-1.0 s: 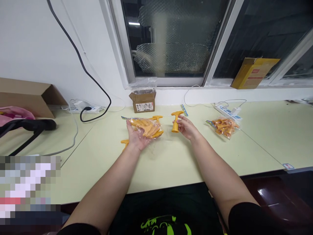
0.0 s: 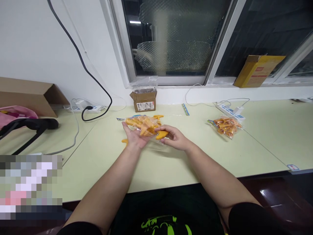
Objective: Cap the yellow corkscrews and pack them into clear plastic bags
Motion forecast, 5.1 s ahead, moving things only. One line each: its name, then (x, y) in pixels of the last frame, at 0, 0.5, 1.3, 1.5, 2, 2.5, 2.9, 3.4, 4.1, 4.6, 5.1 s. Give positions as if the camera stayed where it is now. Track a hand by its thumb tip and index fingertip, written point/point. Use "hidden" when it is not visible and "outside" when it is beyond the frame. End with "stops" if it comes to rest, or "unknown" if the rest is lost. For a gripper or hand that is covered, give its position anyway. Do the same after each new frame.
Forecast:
clear plastic bag of yellow corkscrews: (144, 126) (145, 128) (147, 127) (148, 127) (149, 126) (148, 126) (147, 126) (148, 127) (148, 122) (156, 117) (157, 121)
yellow corkscrew: (160, 134) (152, 141) hidden hidden hidden hidden hidden hidden hidden hidden hidden
left hand: (124, 122)/(146, 117) (128, 121)/(148, 118) (130, 121)/(149, 117) (132, 121)/(150, 117) (144, 120)/(154, 120) (149, 122)/(157, 123) (153, 124)/(159, 124) (140, 121)/(150, 119) (144, 121)/(148, 116) (131, 118)/(149, 115) (156, 127)/(155, 119)
right hand: (160, 141)/(155, 132) (159, 144)/(147, 141) (159, 125)/(160, 133) (158, 127)/(157, 134) (157, 131)/(156, 132) (157, 135)/(151, 126) (157, 134)/(152, 126) (158, 139)/(156, 127) (167, 127)/(165, 127) (183, 114)/(183, 115) (187, 112)/(181, 115)

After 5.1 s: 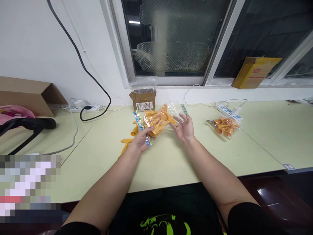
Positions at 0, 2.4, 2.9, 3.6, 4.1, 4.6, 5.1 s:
clear plastic bag of yellow corkscrews: (156, 121) (158, 136) (157, 136) (160, 134) (161, 145) (159, 147) (181, 126)
left hand: (155, 127)/(155, 119) (165, 137)/(158, 126) (163, 137)/(156, 127) (153, 124)/(156, 125) (148, 120)/(152, 124) (151, 121)/(155, 126) (157, 130)/(157, 129)
right hand: (187, 113)/(181, 115) (163, 137)/(160, 132) (165, 139)/(163, 136) (164, 137)/(160, 125) (171, 122)/(166, 126) (167, 132)/(165, 132) (193, 115)/(191, 116)

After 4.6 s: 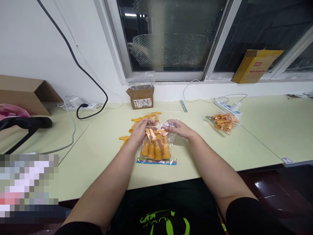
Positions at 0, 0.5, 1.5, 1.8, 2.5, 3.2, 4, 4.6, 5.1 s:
clear plastic bag of yellow corkscrews: (156, 144) (179, 122) (196, 111) (209, 110) stops
clear plastic bag with blue header: (172, 107) (172, 107) (172, 107) (172, 107) (174, 108) (161, 125) (169, 122) (160, 121) (160, 123)
left hand: (148, 118)/(153, 122) (155, 126)/(155, 126) (160, 134)/(161, 135) (159, 136)/(161, 137) (156, 135)/(159, 133) (145, 118)/(148, 118) (161, 138)/(162, 132) (154, 128)/(153, 126) (153, 127)/(152, 127)
right hand: (165, 129)/(163, 129) (192, 111)/(190, 112) (211, 104)/(210, 103) (218, 103)/(223, 101) (175, 115)/(175, 114) (176, 123)/(174, 124) (184, 118)/(182, 117) (175, 128)/(174, 122) (171, 124)/(171, 124)

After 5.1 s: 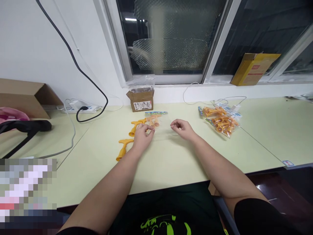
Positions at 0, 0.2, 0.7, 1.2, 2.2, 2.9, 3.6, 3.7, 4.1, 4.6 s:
clear plastic bag with blue header: (160, 127) (159, 127) (161, 127) (173, 128) (173, 126) (163, 127) (159, 137) (160, 137) (161, 141) (171, 139)
yellow corkscrew: (123, 149) (123, 149) (123, 149) (123, 149) (122, 152) (127, 121) (125, 120) (124, 120) (142, 131) (151, 138)
left hand: (153, 130)/(153, 130) (155, 129)/(154, 130) (162, 134)/(162, 135) (173, 145)/(174, 147) (126, 148)/(127, 138) (131, 124)/(127, 116) unknown
right hand: (171, 127)/(171, 127) (161, 138)/(155, 135) (163, 132)/(160, 132) (163, 138)/(165, 128) (170, 128)/(176, 120) (163, 140)/(160, 129) (160, 154)/(154, 131) (160, 155)/(154, 128) (159, 145)/(155, 143) (178, 135)/(173, 135)

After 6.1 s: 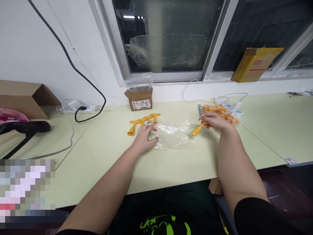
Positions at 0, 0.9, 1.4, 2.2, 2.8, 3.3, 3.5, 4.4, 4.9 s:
clear plastic bag with blue header: (170, 136) (167, 144) (159, 143) (154, 144) (148, 153) (150, 149) (151, 148) (151, 145) (153, 144)
yellow corkscrew: (201, 127) (179, 137) (164, 138) (156, 139) (152, 144) stops
left hand: (157, 138)/(156, 132) (153, 142)/(154, 138) (162, 145)/(158, 132) (163, 151)/(163, 132) (163, 151)/(161, 129) (155, 142)/(152, 122) (140, 127)/(138, 120) (134, 132)/(135, 130) (131, 128)/(131, 128)
right hand: (200, 121)/(200, 119) (185, 134)/(182, 134) (172, 139)/(169, 134) (168, 146)/(164, 137) (165, 148)/(158, 139) (167, 145)/(162, 127) (165, 141)/(163, 138) (162, 147)/(157, 141) (167, 140)/(162, 136)

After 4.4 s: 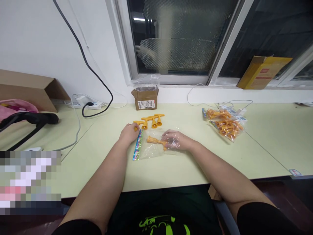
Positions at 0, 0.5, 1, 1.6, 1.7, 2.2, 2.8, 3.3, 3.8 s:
clear plastic bag with blue header: (154, 144) (156, 144) (157, 142) (162, 144) (162, 144) (162, 144) (158, 143) stops
yellow corkscrew: (136, 126) (136, 121) (136, 122) (164, 133) (164, 133) (169, 125) (188, 132) (165, 134) (163, 133)
left hand: (138, 130)/(139, 129) (136, 126)/(135, 126) (138, 128)/(134, 125) (164, 137)/(164, 135) (164, 137)/(163, 135) (161, 135)/(156, 123) (151, 130)/(152, 130) (150, 129)/(153, 130) (152, 128)/(153, 131)
right hand: (165, 148)/(161, 141) (170, 141)/(166, 137) (170, 138)/(169, 137) (176, 133)/(172, 126) (176, 137)/(172, 127) (180, 125)/(179, 123) (192, 127)/(193, 129) (172, 133)/(172, 134) (169, 135)/(170, 135)

